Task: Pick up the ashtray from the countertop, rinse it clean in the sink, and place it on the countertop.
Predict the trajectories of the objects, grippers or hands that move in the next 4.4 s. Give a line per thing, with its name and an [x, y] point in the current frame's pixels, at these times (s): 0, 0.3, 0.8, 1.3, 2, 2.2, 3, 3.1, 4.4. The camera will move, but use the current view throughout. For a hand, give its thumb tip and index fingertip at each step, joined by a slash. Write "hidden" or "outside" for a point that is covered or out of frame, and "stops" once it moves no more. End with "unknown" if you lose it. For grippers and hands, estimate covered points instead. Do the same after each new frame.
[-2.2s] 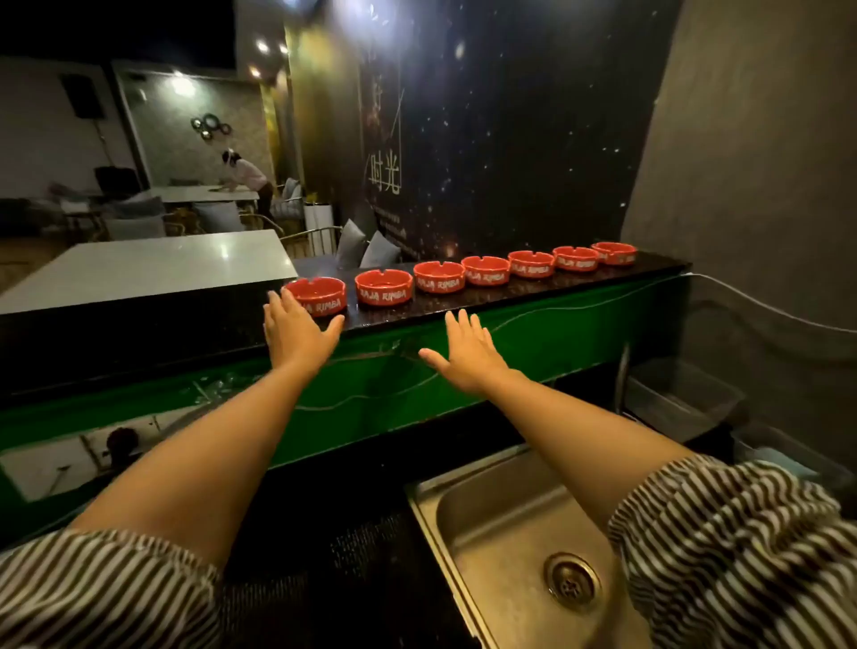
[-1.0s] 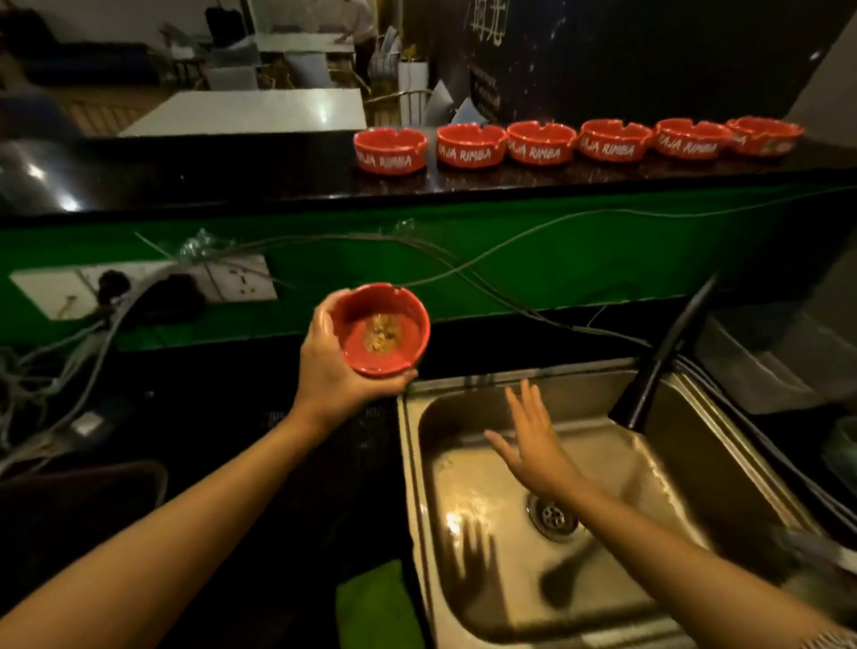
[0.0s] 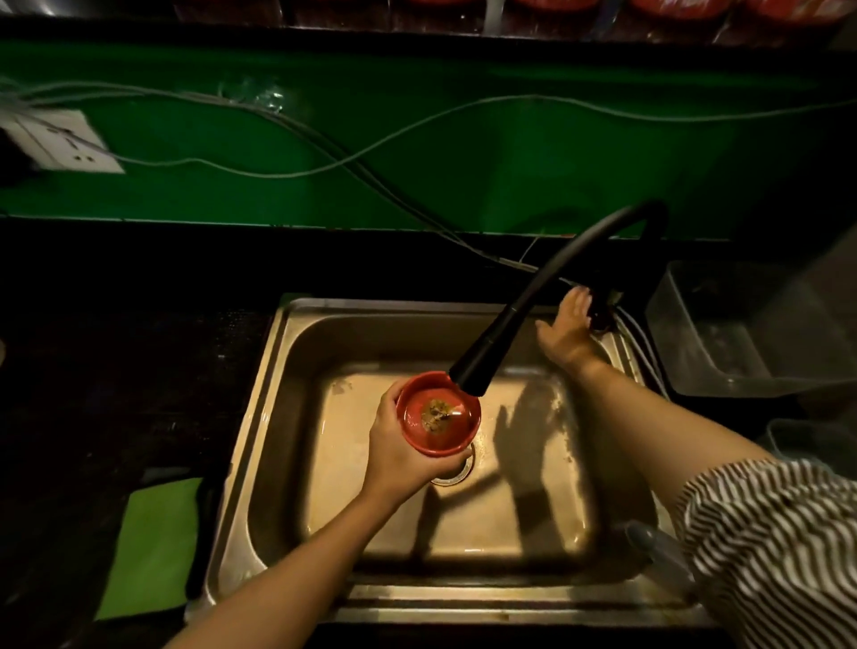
red ashtray: [438, 413] [448, 412] [448, 412] [449, 440] [435, 425] [432, 442] [442, 423] [431, 428] [425, 443]
left hand: [472, 456]/[419, 380] [475, 454]/[433, 377] [449, 471]/[436, 374] [446, 497]/[439, 411] [424, 473]/[433, 384] [416, 494]/[424, 411] [433, 470]/[442, 381] [416, 474]/[427, 385] [414, 478]/[417, 410]
right hand: [538, 324]/[579, 294] [502, 364]/[510, 323] [453, 457]/[463, 401] [451, 491]/[472, 411] [419, 488]/[448, 407] [429, 502]/[444, 427] [424, 477]/[461, 397] [421, 489]/[448, 409] [419, 504]/[447, 416]

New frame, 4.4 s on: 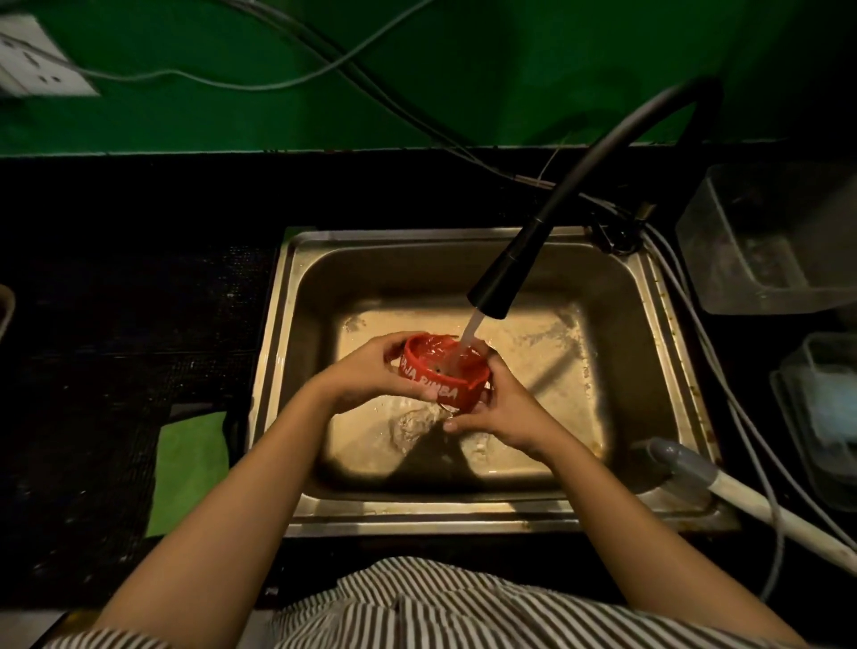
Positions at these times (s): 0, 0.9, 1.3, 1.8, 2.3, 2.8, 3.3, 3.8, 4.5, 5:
red ashtray: [445, 371] [456, 374] [456, 367] [454, 372] [455, 373] [449, 370] [449, 370] [467, 374] [458, 380] [458, 378]
left hand: [435, 404]/[435, 339] [453, 430]/[449, 345] [460, 416]/[449, 326] [446, 423]/[451, 338] [451, 429]/[446, 349] [433, 417]/[443, 330] [440, 425]/[438, 335] [467, 415]/[455, 325] [454, 438]/[440, 345] [459, 428]/[452, 331]
right hand: [441, 429]/[465, 344] [475, 359]/[470, 354] [447, 423]/[484, 330] [455, 434]/[464, 363] [449, 424]/[470, 335] [437, 427]/[466, 344] [450, 426]/[461, 341] [453, 421]/[491, 333] [460, 435]/[476, 337] [445, 434]/[476, 344]

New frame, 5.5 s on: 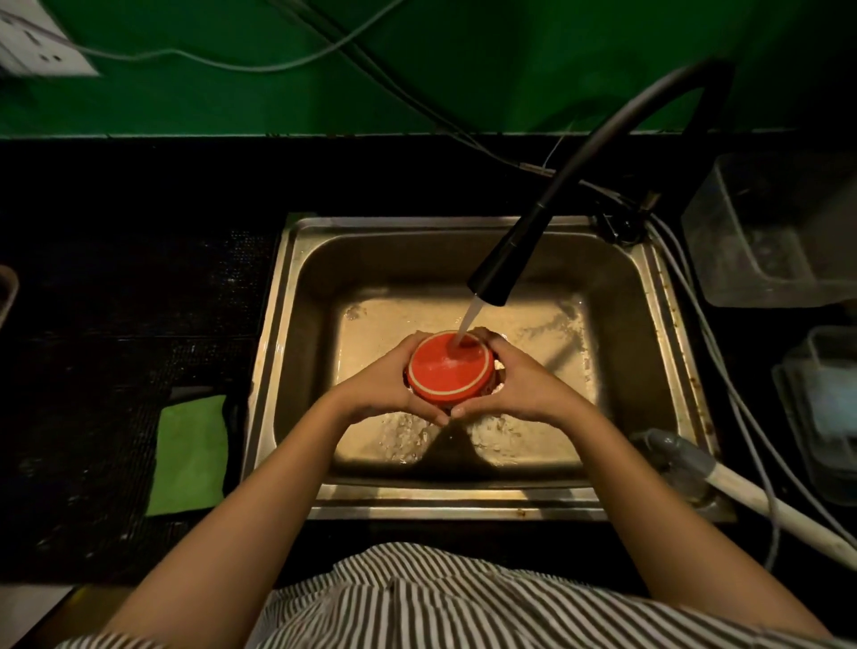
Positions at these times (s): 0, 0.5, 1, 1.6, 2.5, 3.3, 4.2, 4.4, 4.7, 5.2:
red ashtray: [451, 368] [454, 362] [402, 382] [331, 343] [224, 208] [213, 215] stops
red ashtray: hidden hidden hidden outside outside outside outside [287, 162] [376, 333] [455, 356]
left hand: [443, 424]/[444, 343] [462, 410]/[448, 316] [388, 428]/[392, 315] [339, 378]/[302, 304] [239, 229]/[195, 182] outside [142, 41]/outside [211, 223]/[231, 119] [318, 381]/[349, 304] [428, 409]/[437, 338]
right hand: [450, 414]/[459, 338] [442, 415]/[475, 321] [400, 444]/[411, 367] [339, 394]/[348, 344] [298, 239]/[322, 206] outside outside [189, 203]/[304, 86] [317, 382]/[412, 292] [430, 409]/[472, 329]

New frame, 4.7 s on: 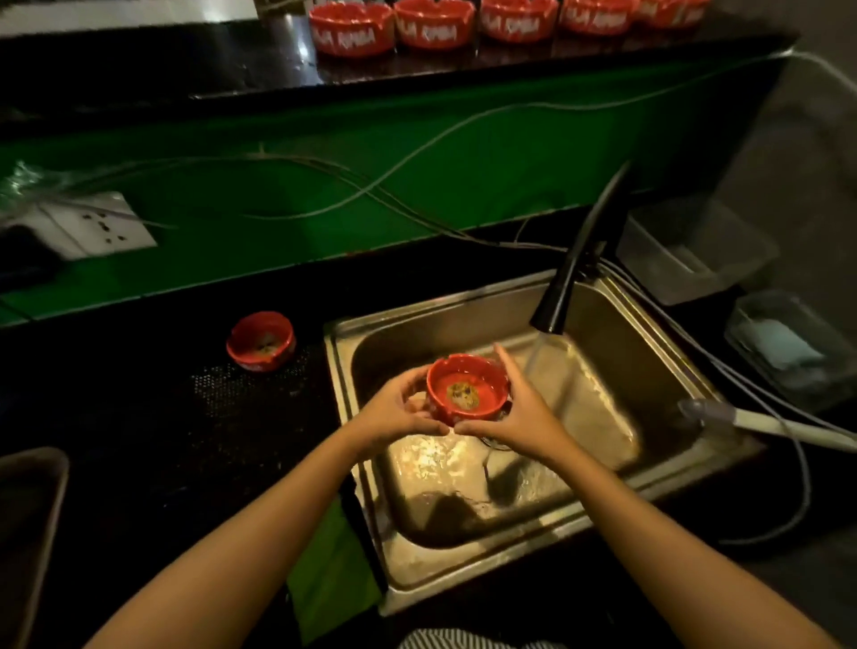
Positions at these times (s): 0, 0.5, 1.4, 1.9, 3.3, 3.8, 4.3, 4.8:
red ashtray: [467, 389] [523, 393] [514, 405] [521, 376] [524, 378] [505, 397] [530, 400] [520, 385]
left hand: [447, 439]/[441, 372] [528, 439]/[510, 380] [528, 447]/[491, 390] [548, 413]/[501, 363] [558, 403]/[511, 356] [523, 434]/[484, 371] [558, 447]/[519, 390] [556, 414]/[503, 357]
right hand: [454, 436]/[492, 345] [531, 437]/[533, 366] [534, 441]/[522, 376] [539, 409]/[530, 346] [544, 411]/[535, 345] [529, 440]/[513, 376] [565, 430]/[532, 365] [540, 419]/[528, 348]

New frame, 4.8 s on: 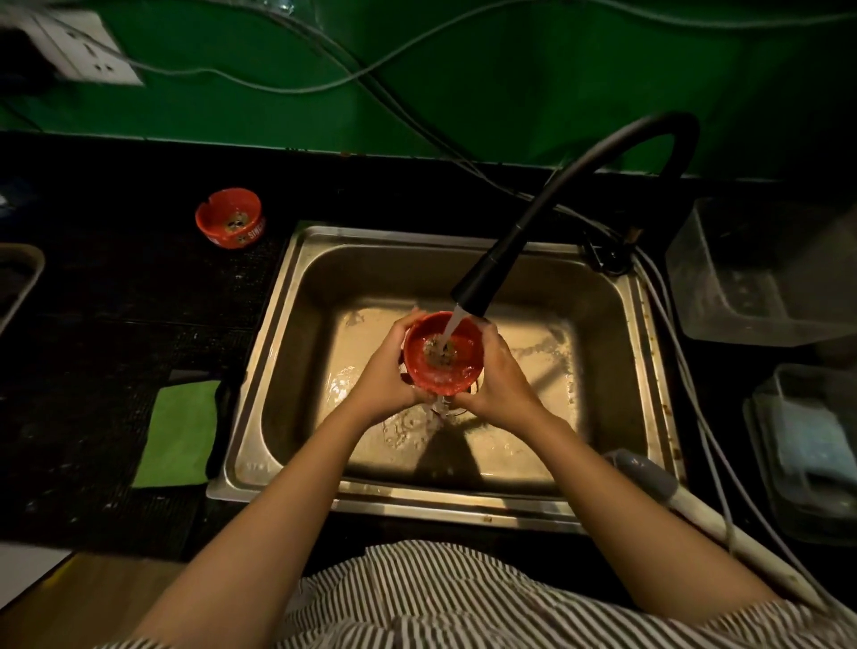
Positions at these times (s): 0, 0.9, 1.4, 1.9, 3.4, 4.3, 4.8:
red ashtray: [443, 353] [447, 373] [448, 356] [445, 369] [444, 368] [441, 374] [444, 378]
left hand: [450, 398]/[428, 316] [437, 427]/[444, 355] [447, 404]/[442, 319] [433, 357]/[435, 365] [434, 417]/[437, 335] [426, 418]/[435, 336] [437, 433]/[437, 359]
right hand: [435, 396]/[462, 318] [448, 418]/[462, 338] [438, 398]/[469, 319] [452, 379]/[458, 338] [446, 426]/[453, 343] [434, 429]/[455, 344] [452, 423]/[449, 351]

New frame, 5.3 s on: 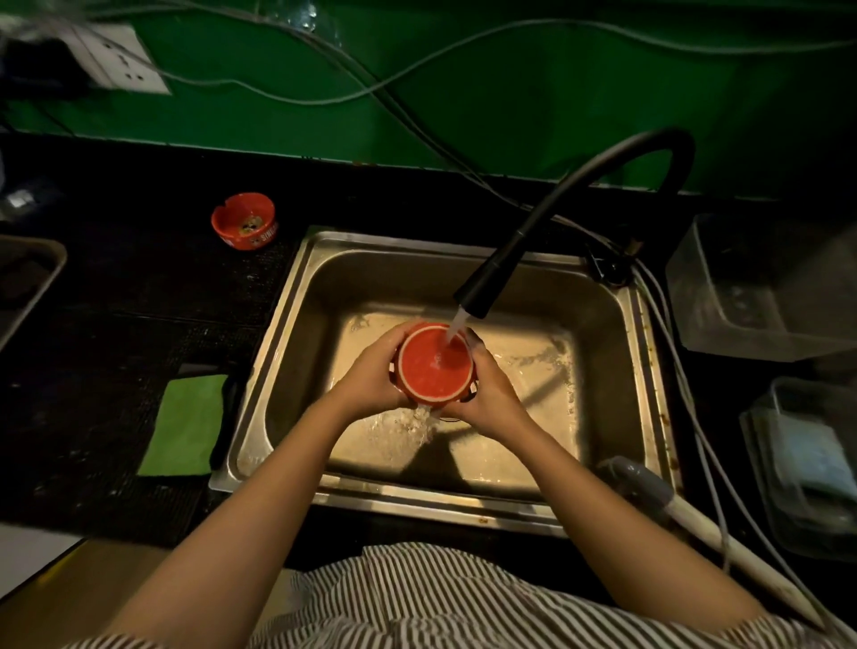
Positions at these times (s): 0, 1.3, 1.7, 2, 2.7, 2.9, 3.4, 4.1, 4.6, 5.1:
red ashtray: [435, 364] [245, 302] [190, 234] [187, 219] hidden hidden hidden hidden [172, 213] [172, 213]
red ashtray: hidden outside outside outside outside outside outside outside outside [398, 320]
left hand: [436, 405]/[428, 324] [259, 317]/[230, 274] [199, 247]/[157, 202] [196, 235]/[154, 191] [283, 31]/outside [317, 35]/outside [307, 53]/outside [318, 49]/outside [316, 76]/outside [351, 357]/[380, 283]
right hand: [424, 414]/[455, 328] [343, 367]/[368, 342] [331, 331]/[352, 316] [332, 304]/[354, 288] outside outside outside outside outside [343, 356]/[417, 299]

